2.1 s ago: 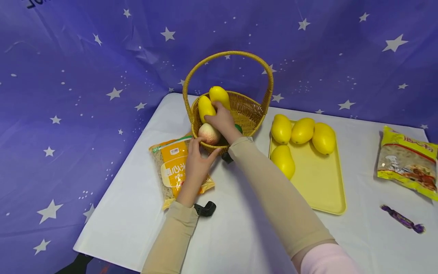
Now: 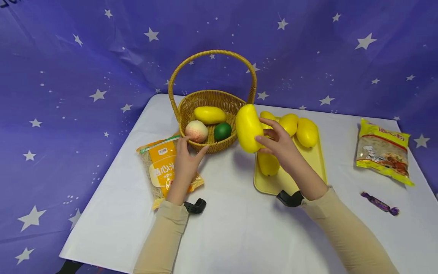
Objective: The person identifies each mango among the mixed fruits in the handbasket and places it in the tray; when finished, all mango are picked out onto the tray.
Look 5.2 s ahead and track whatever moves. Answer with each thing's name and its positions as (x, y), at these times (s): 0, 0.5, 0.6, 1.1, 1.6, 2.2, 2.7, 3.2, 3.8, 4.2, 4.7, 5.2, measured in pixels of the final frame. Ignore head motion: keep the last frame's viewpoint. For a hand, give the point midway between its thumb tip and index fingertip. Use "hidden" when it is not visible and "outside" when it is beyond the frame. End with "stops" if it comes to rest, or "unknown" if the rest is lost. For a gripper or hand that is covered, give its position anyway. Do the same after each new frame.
yellow mango: (249, 128) (285, 143) (291, 145) (306, 154) (301, 157) (294, 154) (293, 154) (289, 160) stops
right hand: (256, 126) (285, 144) (290, 147) (304, 159) (302, 161) (298, 158) (300, 158) (312, 155) (306, 136) (296, 103) (249, 93) (228, 99)

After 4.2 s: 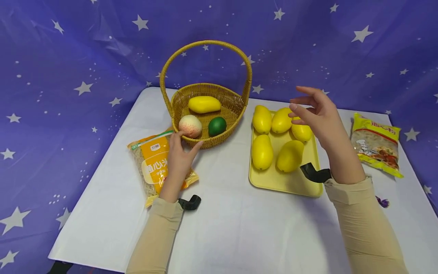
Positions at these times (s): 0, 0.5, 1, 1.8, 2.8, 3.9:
right hand: (293, 97) (245, 87) (223, 92) (214, 100) (211, 102) (210, 103)

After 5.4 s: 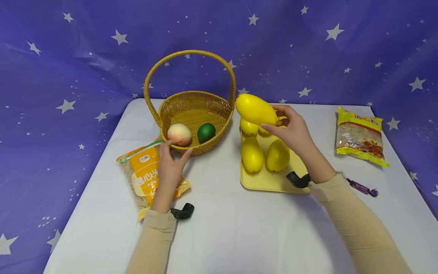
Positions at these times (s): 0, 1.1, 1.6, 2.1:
yellow mango: (256, 110) (309, 154) (300, 154) (296, 154)
right hand: (266, 116) (319, 161) (308, 162) (301, 164)

